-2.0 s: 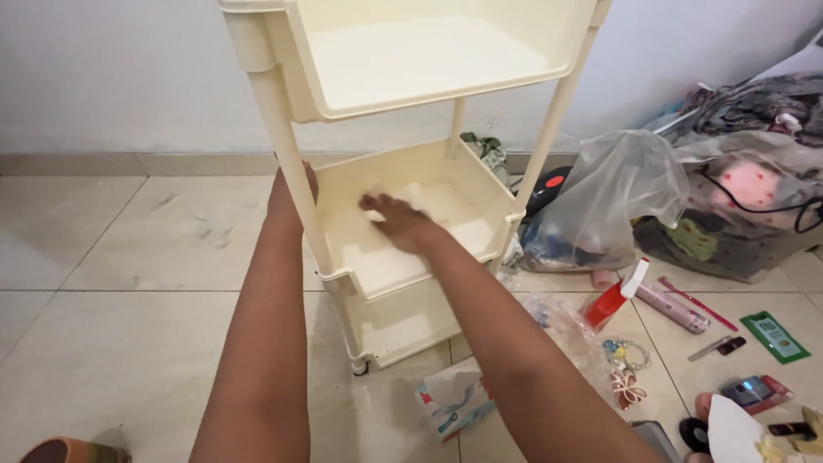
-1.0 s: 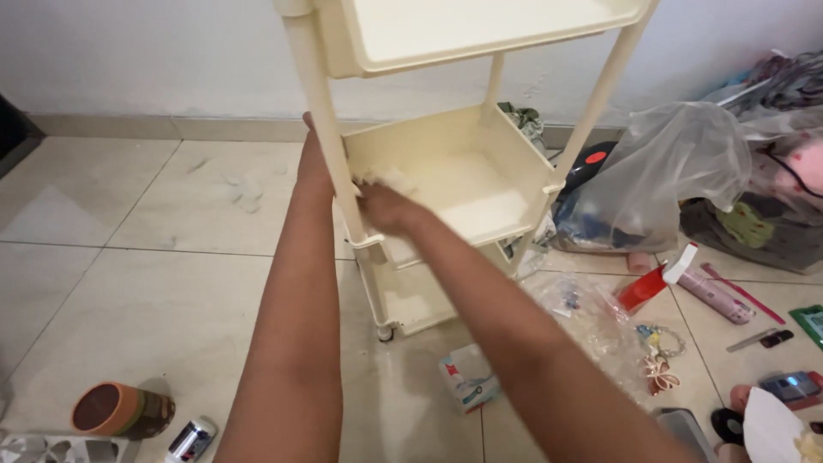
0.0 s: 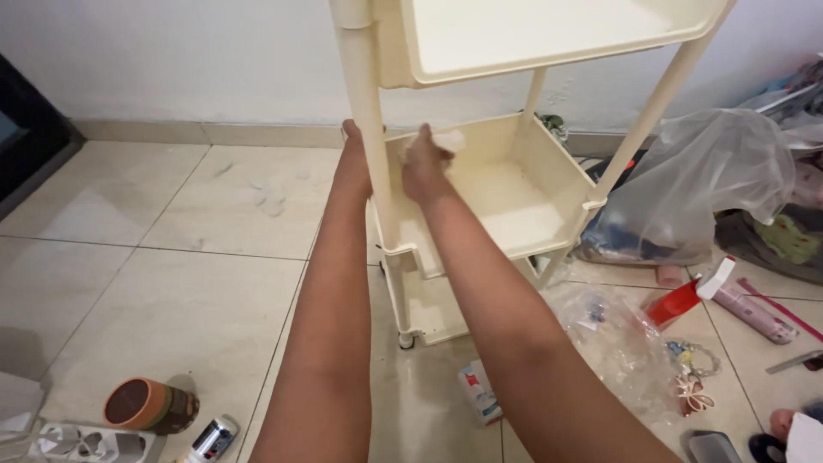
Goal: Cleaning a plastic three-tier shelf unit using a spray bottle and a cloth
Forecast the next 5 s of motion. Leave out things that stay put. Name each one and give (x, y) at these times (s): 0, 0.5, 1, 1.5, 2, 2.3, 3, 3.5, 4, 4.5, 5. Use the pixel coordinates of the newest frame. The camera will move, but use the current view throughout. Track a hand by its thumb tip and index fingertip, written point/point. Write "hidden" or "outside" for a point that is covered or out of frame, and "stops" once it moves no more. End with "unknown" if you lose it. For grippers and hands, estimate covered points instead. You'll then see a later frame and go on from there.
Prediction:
crumpled white wiping tissue: (445, 143) (404, 141) (396, 134) (443, 119) (492, 110) (405, 123) (498, 118) (502, 119) (510, 130) (528, 176) (549, 231)
left hand: (373, 120)/(369, 128) (390, 130)/(363, 128) (381, 131)/(353, 121) (380, 137)/(346, 119) (367, 117)/(354, 122) (351, 114)/(364, 124) (347, 116)/(356, 124) (366, 130)/(345, 124) (346, 118)/(350, 122) (349, 115)/(371, 126) (356, 117)/(375, 126)
right hand: (420, 125)/(433, 138) (389, 159)/(385, 167) (366, 166)/(372, 158) (433, 138)/(440, 129) (472, 135)/(479, 129) (404, 149)/(407, 142) (480, 141)/(483, 138) (484, 142)/(487, 138) (491, 152)/(495, 154) (530, 190)/(533, 188) (546, 222)/(549, 219)

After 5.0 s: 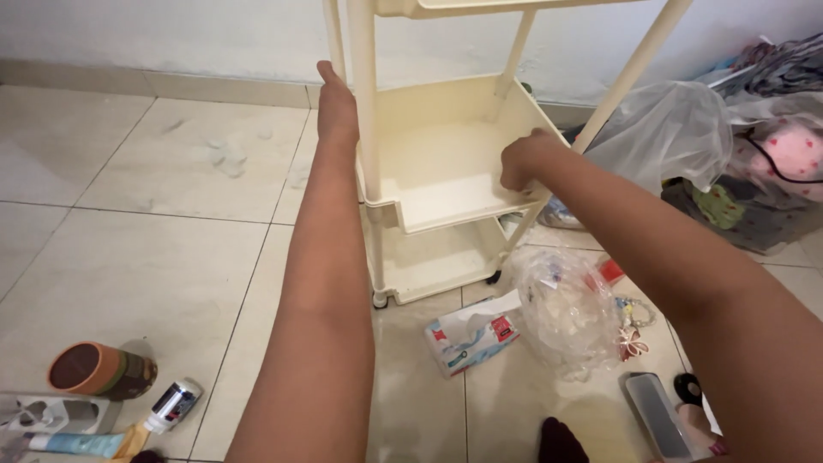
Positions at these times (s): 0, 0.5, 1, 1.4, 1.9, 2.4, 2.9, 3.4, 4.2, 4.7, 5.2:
crumpled white wiping tissue: (525, 190) (502, 192) (497, 200) (431, 214) (431, 173) (348, 177) (372, 220) (403, 232) (507, 204) hidden hidden
right hand: (523, 181)/(525, 178) (512, 188)/(520, 185) (504, 199)/(511, 193) (420, 213)/(432, 210) (434, 160)/(412, 171) (372, 204)/(361, 188) (389, 200)/(380, 203) (406, 216)/(400, 214) (517, 198)/(522, 202) (416, 232)/(405, 223) (500, 207)/(496, 201)

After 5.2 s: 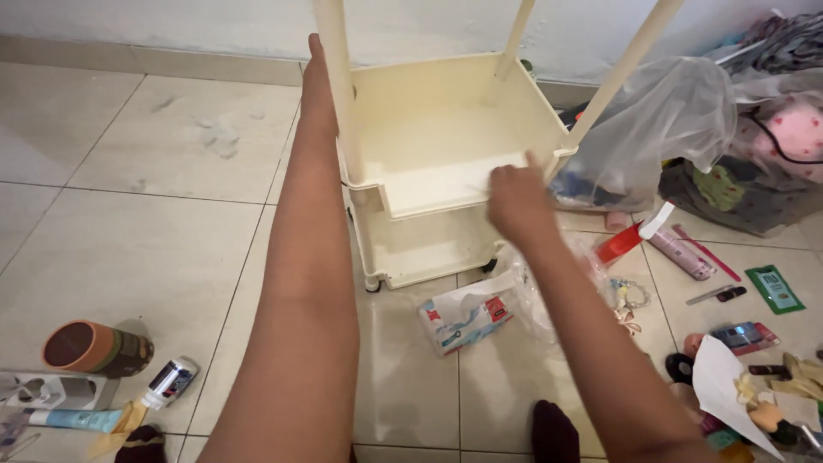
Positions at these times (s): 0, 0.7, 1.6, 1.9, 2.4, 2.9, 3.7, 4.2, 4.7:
left hand: (317, 36)/(354, 48) (317, 36)/(348, 51) (332, 54)/(332, 45) (334, 58)/(340, 56) (314, 36)/(350, 60) (323, 35)/(338, 48) (316, 33)/(348, 58) (316, 36)/(347, 56) (362, 73)/(322, 41)
right hand: (498, 191)/(493, 185) (507, 182)/(532, 182) (580, 102)/(570, 101) (628, 48)/(656, 19) (526, 141)/(551, 137) (512, 165)/(510, 156) (516, 88)/(516, 81) (480, 85)/(489, 68) (485, 95)/(497, 82)

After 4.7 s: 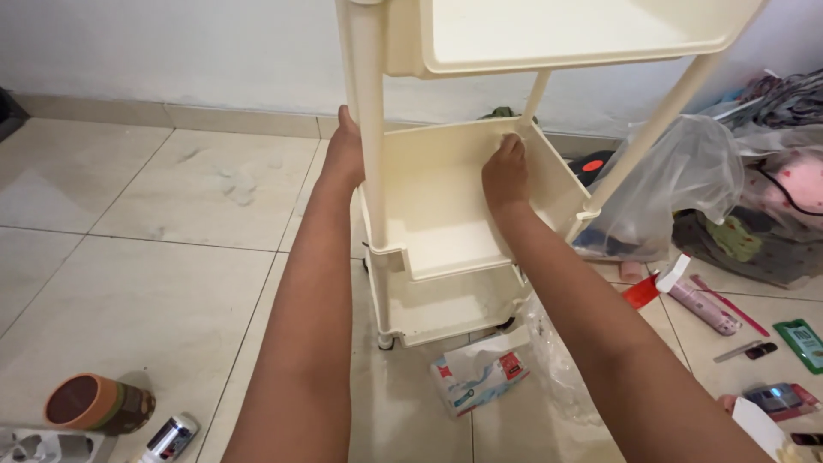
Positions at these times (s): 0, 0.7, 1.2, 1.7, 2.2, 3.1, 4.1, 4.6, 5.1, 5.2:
crumpled white wiping tissue: (511, 139) (495, 158) (408, 165) (377, 146) (376, 185) (373, 199) (437, 226) (474, 241) (522, 240) (511, 241)
left hand: (383, 135)/(347, 106) (373, 125)/(346, 109) (374, 120)/(351, 116) (361, 121)/(362, 123) (344, 104)/(358, 127) (348, 110)/(356, 127) (371, 132)/(355, 119) (360, 113)/(347, 109) (375, 127)/(351, 111) (377, 131)/(353, 113)
right hand: (499, 152)/(511, 141) (497, 172)/(499, 157) (403, 178)/(410, 182) (384, 153)/(379, 156) (388, 176)/(384, 180) (382, 191)/(378, 184) (406, 251)/(407, 255) (481, 242)/(470, 231) (529, 248)/(515, 239) (539, 242)/(522, 236)

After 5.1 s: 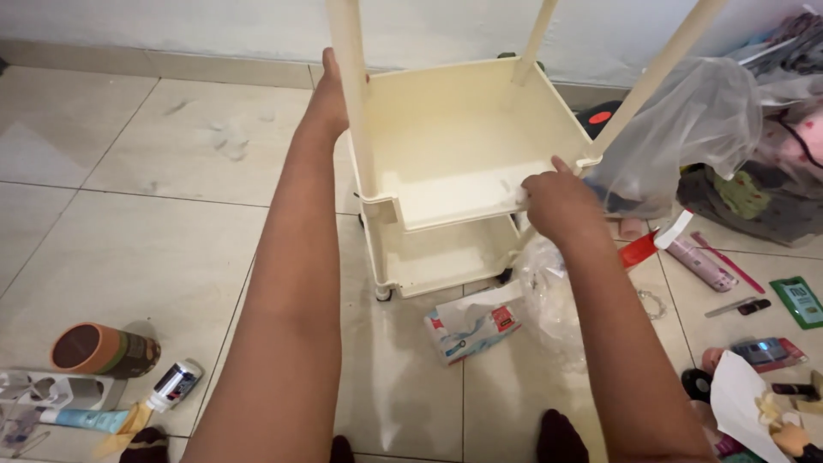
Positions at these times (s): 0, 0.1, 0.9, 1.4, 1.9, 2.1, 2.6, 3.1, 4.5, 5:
cream three-tier plastic shelf cart: (465, 123) (464, 125) (464, 142) (464, 142) (464, 142) (466, 127) (453, 115) (457, 110) (447, 102) (453, 106)
crumpled white wiping tissue: (521, 195) (509, 196) (535, 221) (552, 245) (480, 244) (461, 237) hidden hidden hidden hidden
left hand: (366, 73)/(339, 55) (368, 77)/(342, 57) (347, 146)/(333, 113) (386, 156)/(363, 156) (375, 193)/(338, 176) (378, 197)/(372, 199) (358, 183)/(361, 188) (359, 168)/(362, 176) (365, 131)/(365, 154) (368, 135)/(367, 158)
right hand: (529, 204)/(514, 195) (538, 197)/(521, 191) (562, 222)/(535, 219) (569, 250)/(552, 244) (493, 251)/(487, 250) (463, 242)/(466, 231) (464, 202)/(468, 194) (471, 204)/(475, 192) (468, 228)/(470, 228) (438, 230)/(444, 229)

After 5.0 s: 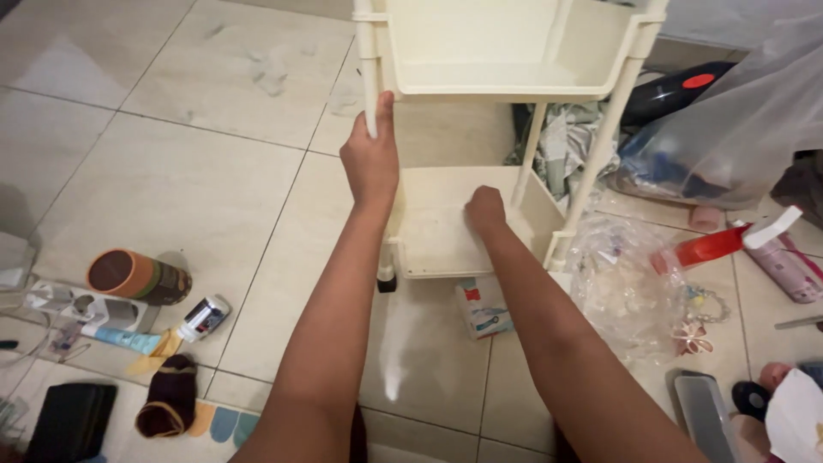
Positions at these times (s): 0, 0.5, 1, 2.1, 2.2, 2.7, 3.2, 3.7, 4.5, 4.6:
cream three-tier plastic shelf cart: (502, 64) (506, 73) (498, 77) (499, 83) (498, 83) (486, 77) (494, 84) (494, 89) (505, 103) (510, 105)
crumpled white wiping tissue: hidden hidden hidden hidden hidden hidden (502, 243) (515, 225) (499, 261) hidden
left hand: (388, 94)/(388, 120) (395, 94)/(402, 128) (394, 101)/(393, 131) (397, 101)/(401, 133) (398, 102)/(401, 133) (395, 101)/(399, 136) (396, 105)/(397, 132) (397, 104)/(400, 135) (396, 109)/(390, 138) (399, 110)/(392, 143)
right hand: (469, 202)/(475, 202) (400, 207)/(410, 204) (464, 201)/(466, 200) (402, 218)/(404, 215) (403, 227)/(405, 225) (430, 264)/(431, 259) (510, 248)/(505, 248) (525, 213)/(530, 212) (510, 247)/(512, 248) (502, 255)/(503, 257)

